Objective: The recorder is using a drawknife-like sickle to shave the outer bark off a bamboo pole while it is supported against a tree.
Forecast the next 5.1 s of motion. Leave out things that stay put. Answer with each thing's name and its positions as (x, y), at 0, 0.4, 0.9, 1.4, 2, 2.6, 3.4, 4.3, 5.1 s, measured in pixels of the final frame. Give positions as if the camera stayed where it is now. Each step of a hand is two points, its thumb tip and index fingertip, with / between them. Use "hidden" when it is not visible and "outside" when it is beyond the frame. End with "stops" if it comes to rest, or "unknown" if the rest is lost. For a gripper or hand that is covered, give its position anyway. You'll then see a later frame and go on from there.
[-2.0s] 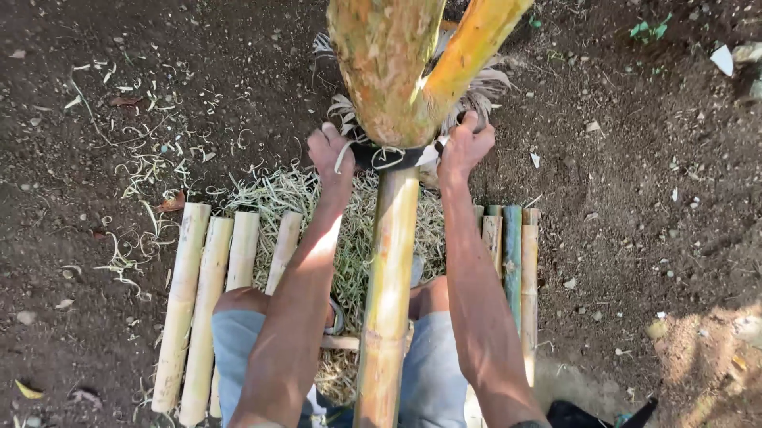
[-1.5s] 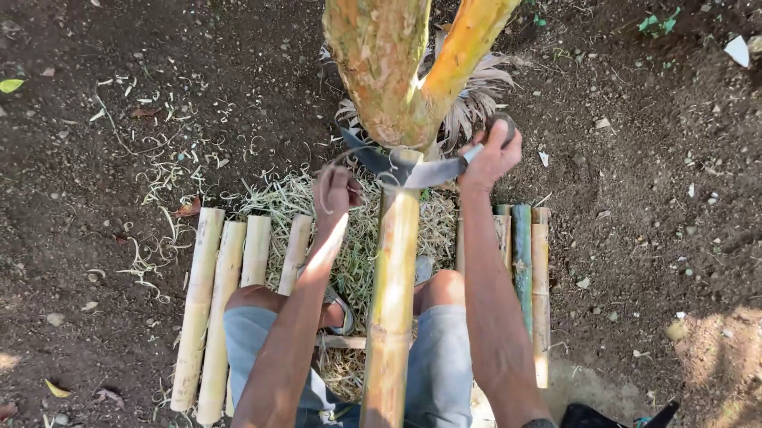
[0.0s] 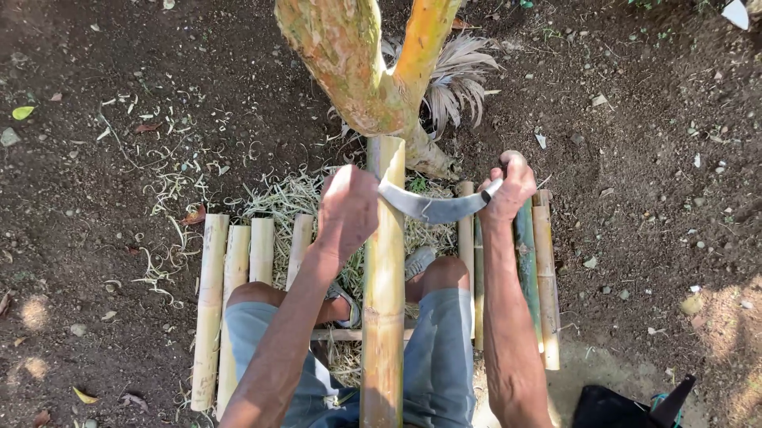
curved sickle: (438, 210) (429, 235) (411, 256) (397, 257) (400, 231) (399, 168) (396, 255) (400, 157) (399, 178)
long green bamboo pole: (383, 285) (383, 288) (391, 304) (392, 285) stops
left hand: (373, 212)/(376, 194) (387, 293)/(376, 270) (403, 295)/(387, 293) (363, 276)/(361, 266) (336, 203)/(341, 216) (324, 129)/(330, 139) (323, 226)/(333, 243) (323, 127)/(333, 143) (324, 149)/(338, 167)
right hand: (516, 156)/(503, 154) (500, 181)/(489, 181) (478, 200)/(467, 204) (457, 198)/(451, 205) (451, 185)/(444, 191) (450, 126)/(441, 131) (453, 206)/(447, 217) (453, 111)/(449, 120) (452, 138)/(449, 146)

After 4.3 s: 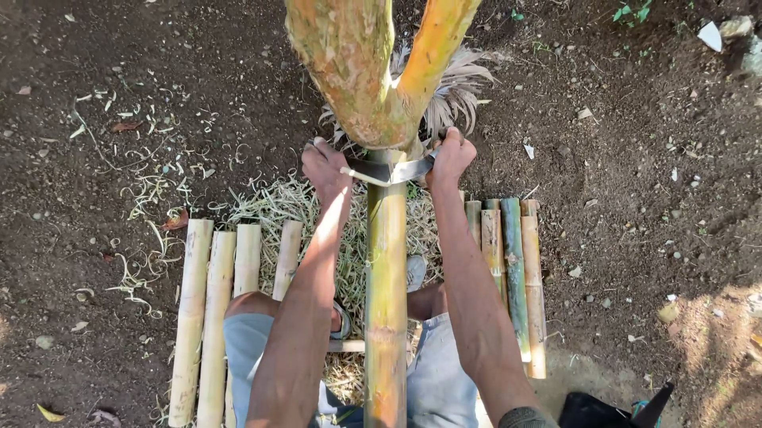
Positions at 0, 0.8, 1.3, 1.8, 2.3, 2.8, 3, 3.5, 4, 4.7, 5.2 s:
curved sickle: (398, 172) (397, 193) (394, 271) (400, 196) (392, 167) (396, 280) (396, 293) (392, 192) (387, 166) (391, 274) (384, 180)
left hand: (320, 140)/(330, 156) (320, 163)/(335, 181) (329, 247)/(335, 255) (323, 165)/(335, 180) (323, 145)/(330, 152) (335, 266)/(333, 263) (327, 267)/(333, 278) (330, 175)/(331, 171) (326, 151)/(328, 150) (328, 251)/(338, 260) (320, 163)/(334, 169)
right hand: (451, 127)/(447, 137) (451, 155)/(447, 162) (455, 220)/(449, 226) (456, 145)/(451, 154) (452, 127)/(446, 135) (448, 227)/(447, 231) (453, 236)/(452, 242) (447, 137)/(446, 142) (447, 114)/(445, 125) (447, 213)/(452, 216) (446, 116)/(447, 124)

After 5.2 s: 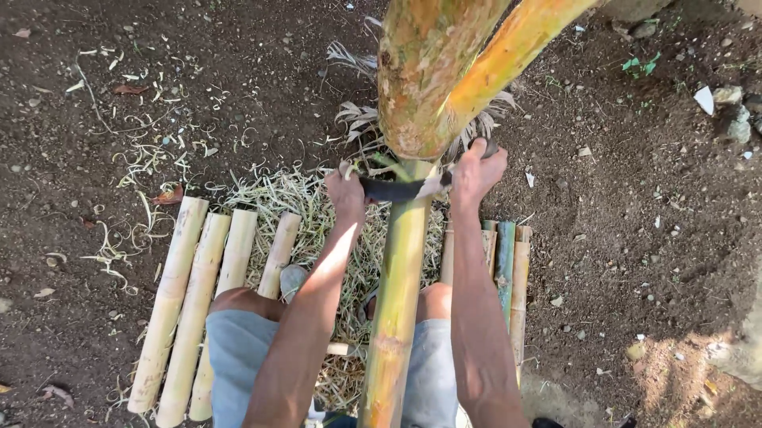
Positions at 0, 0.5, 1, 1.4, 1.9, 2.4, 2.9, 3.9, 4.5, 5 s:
curved sickle: (407, 190) (408, 213) (398, 264) (400, 260) (399, 249) (391, 259) (410, 246) (415, 179) (404, 285) (418, 221)
long green bamboo pole: (396, 303) (396, 303) (392, 314) (411, 313) (408, 322) (383, 315) stops
left hand: (345, 163)/(357, 171) (329, 203)/(359, 211) (408, 361)/(398, 333) (432, 355)/(421, 328) (431, 358)/(417, 342) (392, 339)/(381, 316) (359, 216)/(359, 221) (357, 145)/(359, 164) (339, 248)/(346, 264) (354, 182)/(362, 197)
right hand: (481, 140)/(479, 147) (469, 178)/(466, 186) (455, 237)/(450, 241) (465, 225)/(459, 230) (466, 222)/(461, 226) (456, 229)/(452, 234) (464, 215)/(457, 221) (470, 150)/(466, 158) (471, 246)/(467, 248) (478, 185)/(472, 193)

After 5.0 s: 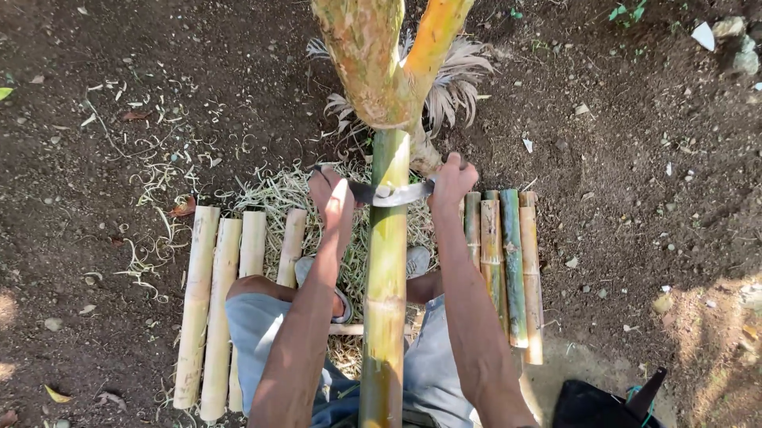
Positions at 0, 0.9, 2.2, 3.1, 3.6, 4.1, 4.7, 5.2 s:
curved sickle: (398, 195) (393, 166) (398, 154) (392, 268) (386, 221) (386, 159) (390, 269) (393, 255)
left hand: (327, 164)/(339, 179) (334, 142)/(337, 155) (329, 130)/(336, 137) (332, 258)/(337, 258) (318, 207)/(327, 215) (320, 141)/(327, 155) (324, 250)/(332, 254) (335, 235)/(342, 243)
right hand: (453, 152)/(449, 161) (450, 138)/(448, 145) (455, 115)/(450, 125) (450, 212)/(455, 219) (442, 174)/(440, 183) (443, 112)/(440, 123) (440, 211)/(446, 213) (448, 206)/(452, 205)

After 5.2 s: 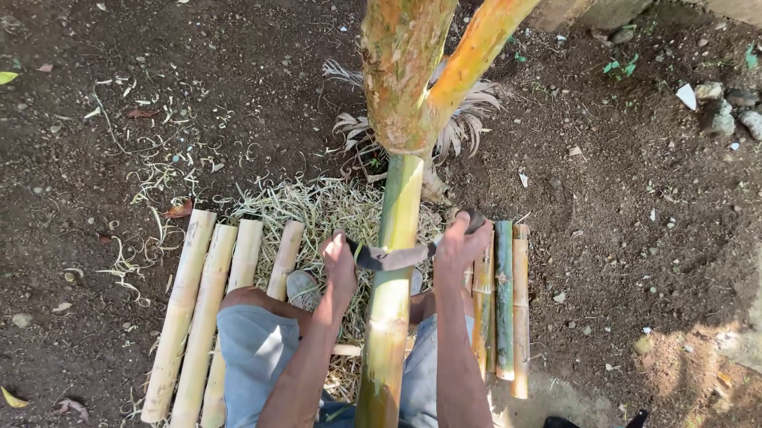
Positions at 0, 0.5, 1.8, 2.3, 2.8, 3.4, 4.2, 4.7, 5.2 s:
curved sickle: (402, 258) (407, 192) (397, 283) (403, 221) (409, 178) (401, 272) (409, 219) (410, 179) (407, 243)
left hand: (343, 234)/(349, 244) (344, 172)/(349, 178) (338, 265)/(347, 278) (343, 204)/(349, 212) (352, 165)/(356, 171) (344, 259)/(355, 271) (354, 207)/(360, 215) (359, 167)/(365, 175) (354, 235)/(363, 243)
right hand: (463, 214)/(466, 213) (468, 151)/(467, 156) (455, 226)/(470, 222) (463, 170)/(466, 177) (467, 130)/(471, 138) (452, 214)/(462, 213) (463, 168)/(469, 173) (469, 136)/(474, 143) (459, 183)/(465, 190)

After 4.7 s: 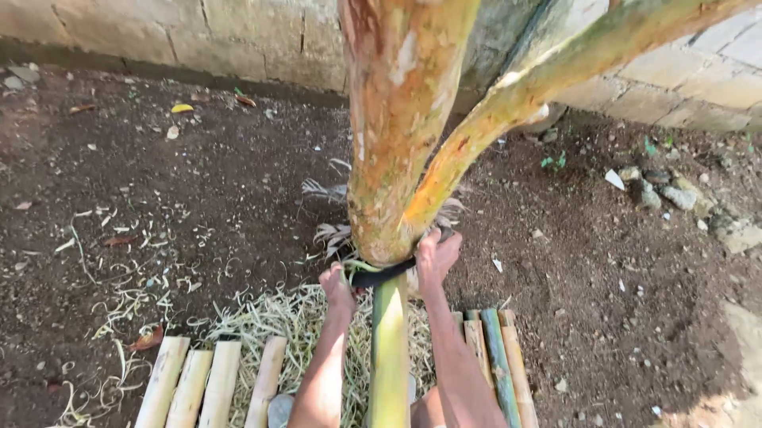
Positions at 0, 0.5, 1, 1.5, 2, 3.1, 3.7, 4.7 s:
curved sickle: (387, 273) (392, 341) (391, 373) (393, 309) (394, 260) (378, 365) (376, 385) (380, 363)
long green bamboo pole: (389, 363) (389, 363) (389, 363) (389, 363) (389, 363) (388, 424) (378, 420) (372, 405)
left hand: (336, 265)/(342, 272) (336, 338)/(346, 345) (338, 356)/(344, 363) (337, 299)/(342, 303) (342, 253)/(348, 259) outside/(412, 425) (368, 424)/(352, 405) (337, 337)/(337, 344)
right hand: (437, 231)/(443, 236) (436, 278)/(442, 283) (441, 313)/(452, 312) (443, 259)/(447, 262) (442, 216)/(447, 220) (437, 338)/(430, 337) (431, 339)/(419, 337) (414, 319)/(406, 319)

